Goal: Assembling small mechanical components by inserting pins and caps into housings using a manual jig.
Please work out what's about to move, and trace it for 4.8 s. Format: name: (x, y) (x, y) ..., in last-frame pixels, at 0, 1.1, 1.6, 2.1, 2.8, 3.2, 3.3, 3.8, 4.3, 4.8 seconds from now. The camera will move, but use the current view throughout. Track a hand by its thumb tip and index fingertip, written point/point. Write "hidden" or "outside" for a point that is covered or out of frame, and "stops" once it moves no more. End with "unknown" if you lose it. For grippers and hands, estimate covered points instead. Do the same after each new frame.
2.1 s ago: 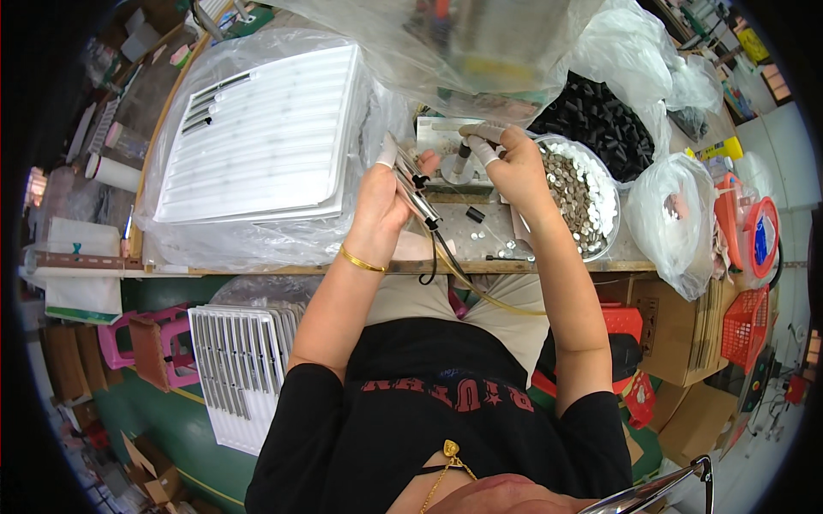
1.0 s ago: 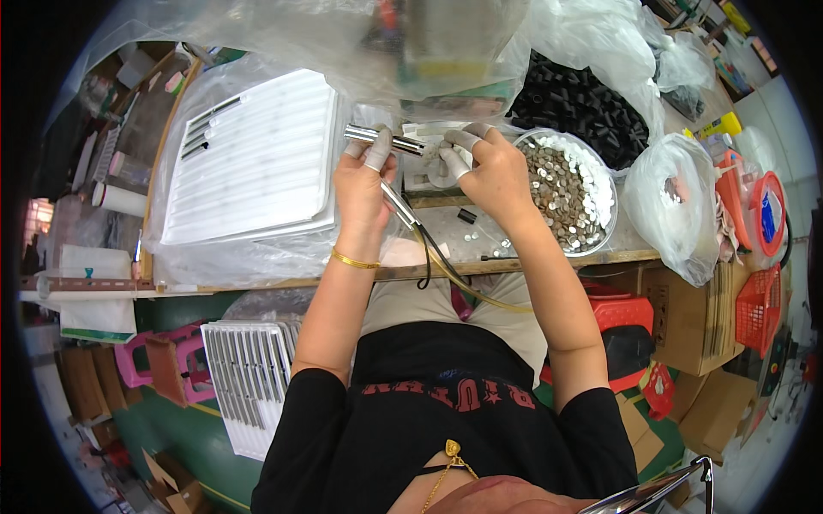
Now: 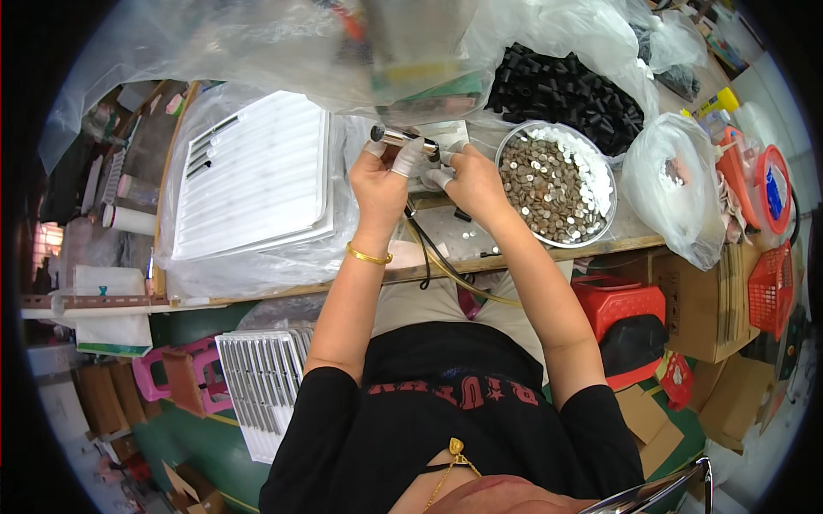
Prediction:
chrome metal tube: (401, 139) (426, 138) (425, 136) (438, 137) (366, 225) (352, 226) stops
chrome metal tube: (408, 206) hidden hidden hidden hidden hidden hidden hidden hidden (380, 232)
black plastic cap: (463, 215) (463, 215) (463, 215) (479, 196) hidden hidden hidden (430, 145) stops
left hand: (417, 144)/(409, 137) (436, 142)/(428, 127) (435, 144)/(423, 134) (455, 139)/(441, 123) (366, 234)/(353, 214) (452, 163)/(425, 152) (455, 160)/(430, 153) (443, 165)/(415, 153) (445, 173)/(420, 165) (382, 186)/(393, 182)
right hand: (435, 175)/(440, 153) (494, 207)/(497, 191) (483, 215)/(484, 201) (461, 200)/(464, 182) (458, 131)/(462, 115) (445, 125)/(444, 109) (444, 124)/(442, 107) (484, 164)/(482, 152) (574, 152)/(573, 146) (572, 158)/(564, 152)

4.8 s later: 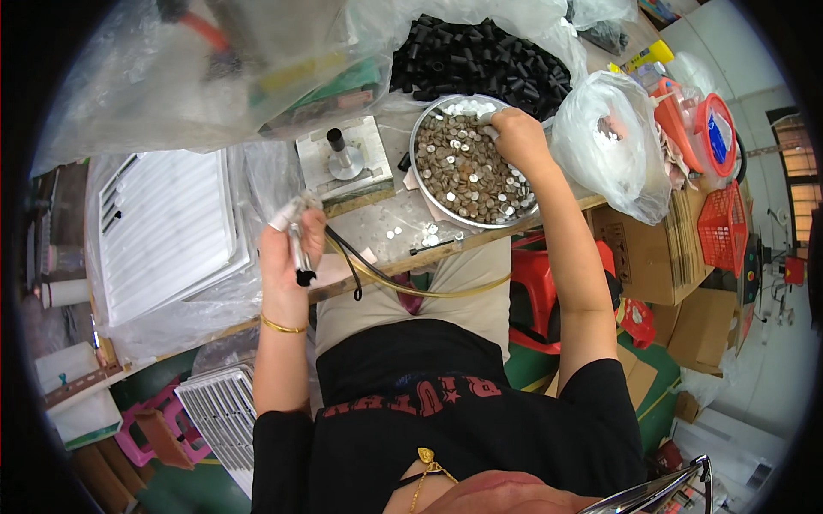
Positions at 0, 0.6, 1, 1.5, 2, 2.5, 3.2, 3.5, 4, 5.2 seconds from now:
chrome metal tube: (300, 251) (294, 224) (291, 208) (287, 186) (288, 175) (291, 171) (284, 163) (306, 151) (334, 149) (297, 160)
black plastic cap: (404, 162) (404, 162) (404, 162) hidden hidden hidden hidden hidden hidden (380, 133)
left hand: (292, 200)/(303, 192) (362, 168)/(335, 152) (341, 186)/(317, 163) (281, 179)/(289, 165) (283, 170)/(284, 160) (281, 168)/(284, 150) (283, 157)/(279, 147) (326, 155)/(311, 142) (347, 161)/(337, 140) (331, 162)/(309, 138)
right hand: (497, 128)/(487, 124) (495, 132)/(486, 128) (448, 136)/(441, 124) (367, 167)/(336, 149) (378, 152)/(344, 133) (372, 169)/(336, 152) (371, 164)/(342, 145) (381, 159)/(374, 145) (411, 167)/(401, 158) (378, 144)/(377, 125)

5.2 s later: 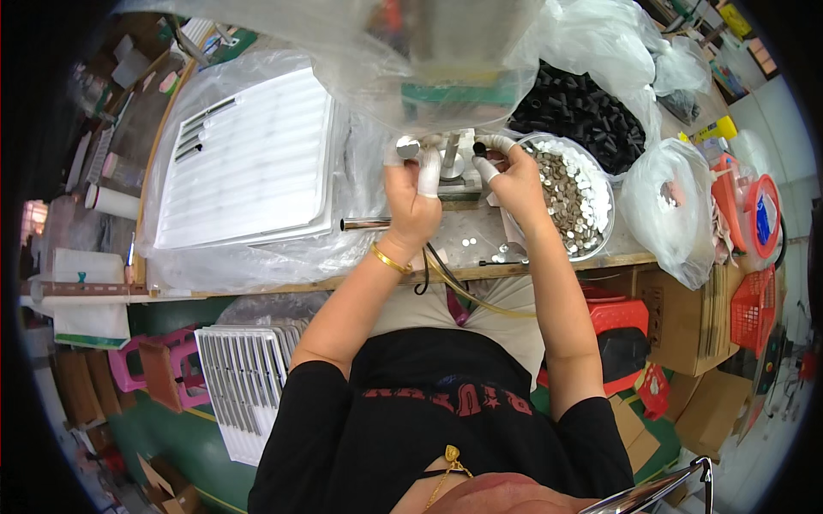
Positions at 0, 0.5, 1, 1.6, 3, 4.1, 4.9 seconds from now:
chrome metal tube: (365, 224) (382, 230) (304, 300) hidden hidden hidden hidden
chrome metal tube: (413, 148) (384, 219) (294, 283) hidden hidden hidden hidden
bunch of chrome tubes: (189, 141) (189, 141) (189, 141) (189, 141) (188, 154) (449, 167) (399, 163)
black plastic cap: (480, 149) (473, 146) (467, 142) (458, 144) stops
left hand: (443, 159)/(429, 132) (364, 235)/(370, 221) (302, 303)/(291, 286) (277, 410)/(260, 420) (181, 161)/(182, 152) (448, 175)/(435, 161) (429, 174)/(399, 171)
right hand: (477, 158)/(479, 141) (459, 140)/(465, 125) (509, 151)/(511, 130) (535, 164)/(533, 151) (539, 109)/(541, 105) (472, 143)/(471, 119) (490, 221)/(483, 207)

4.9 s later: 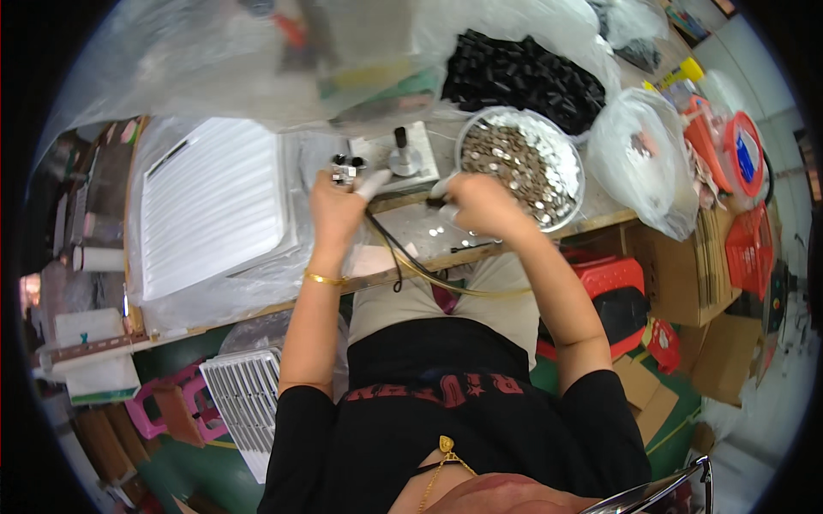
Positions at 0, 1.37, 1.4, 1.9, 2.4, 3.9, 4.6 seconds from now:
bunch of chrome tubes: (346, 170) (412, 168) (410, 167) (373, 197) (326, 175) (352, 219) (398, 192)
chrome metal tube: hidden hidden hidden hidden hidden (379, 184) (411, 126)
black plastic cap: (436, 202) (437, 221) stops
left hand: (381, 173)/(353, 175) (421, 189)/(407, 156) (422, 189)/(408, 156) (399, 209)/(385, 189) (343, 152)/(332, 141) (385, 189)/(357, 170) (405, 190)/(395, 183)
right hand: (452, 207)/(443, 194) (518, 141)/(526, 136) (517, 142)/(525, 136) (417, 138)/(415, 127) (405, 135)/(401, 125) (392, 185)/(382, 156) (393, 154)/(399, 129)

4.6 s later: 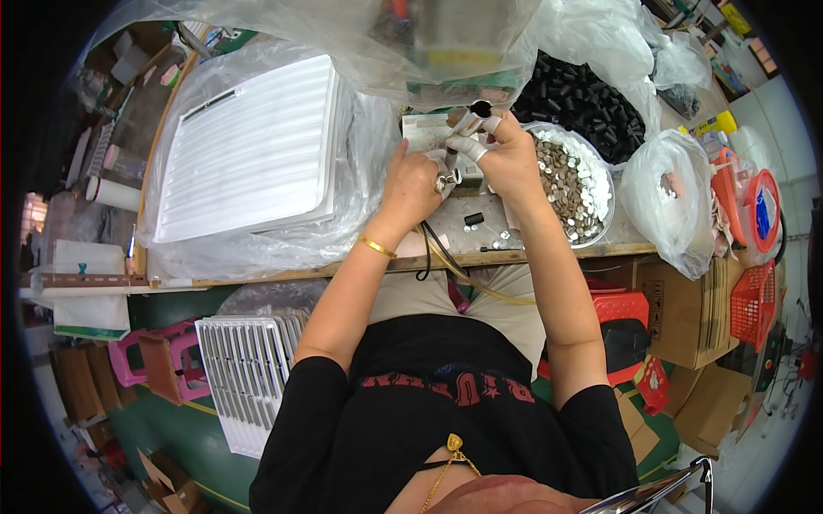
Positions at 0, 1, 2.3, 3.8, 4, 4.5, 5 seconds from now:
bunch of chrome tubes: (446, 181) (445, 189) (436, 167) (375, 196) (429, 174) (454, 163) (445, 170)
chrome metal tube: (471, 122) (515, 138) (446, 133) hidden hidden hidden hidden
black plastic cap: hidden hidden hidden (484, 131) (477, 127) (475, 130) (467, 142)
left hand: (445, 184)/(437, 175) (438, 194)/(432, 191) (446, 173)/(434, 165) (361, 207)/(364, 200) (435, 182)/(420, 173) (467, 171)/(452, 156) (451, 177)/(441, 167)
right hand: (449, 144)/(458, 122) (513, 163)/(520, 134) (460, 158)/(472, 134) (478, 139)/(482, 122) (473, 136)/(477, 121) (472, 141)/(472, 121) (569, 163)/(571, 161)

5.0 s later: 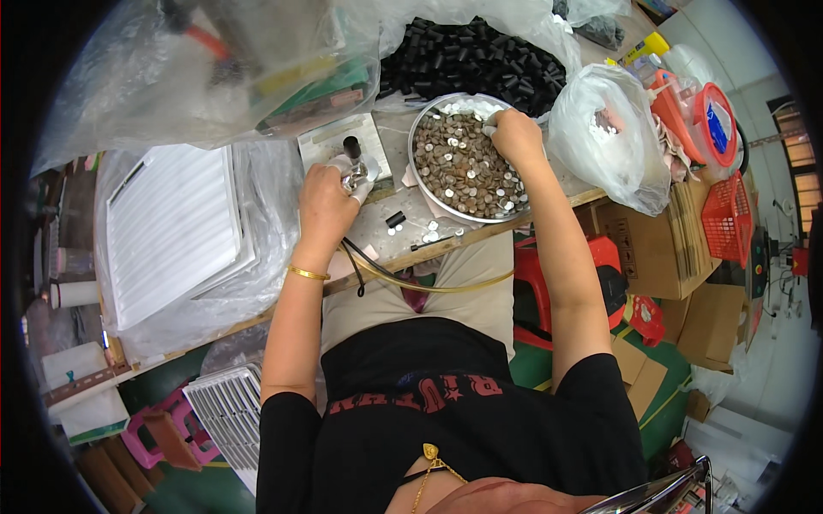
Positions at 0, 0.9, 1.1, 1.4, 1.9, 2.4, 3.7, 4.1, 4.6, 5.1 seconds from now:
bunch of chrome tubes: (354, 179) (361, 179) (331, 183) (296, 186) (299, 181) hidden (340, 131) (307, 182) (276, 239) (318, 248)
chrome metal tube: hidden hidden hidden hidden (315, 168) (402, 121) (351, 115) (349, 138) hidden hidden
black plastic cap: (395, 220) (395, 220) (395, 220) (395, 220) (395, 220) (395, 220) (393, 218) (389, 179) (360, 130) (341, 144)
left hand: (362, 183)/(348, 177) (370, 184)/(355, 171) (349, 180)/(338, 172) (280, 163)/(300, 145) (307, 158)/(308, 144) (381, 183)/(350, 165) (374, 130)/(346, 130) (368, 146)/(343, 129) (279, 250)/(262, 235) (317, 240)/(318, 212)
right hand: (490, 129)/(491, 126) (426, 132)/(427, 124) (373, 139)/(375, 133) (364, 140)/(370, 129) (366, 167)/(354, 142) (372, 145)/(376, 122) (411, 212)/(398, 204) (391, 195)/(386, 172) (360, 147)/(358, 125) (395, 145)/(394, 124)

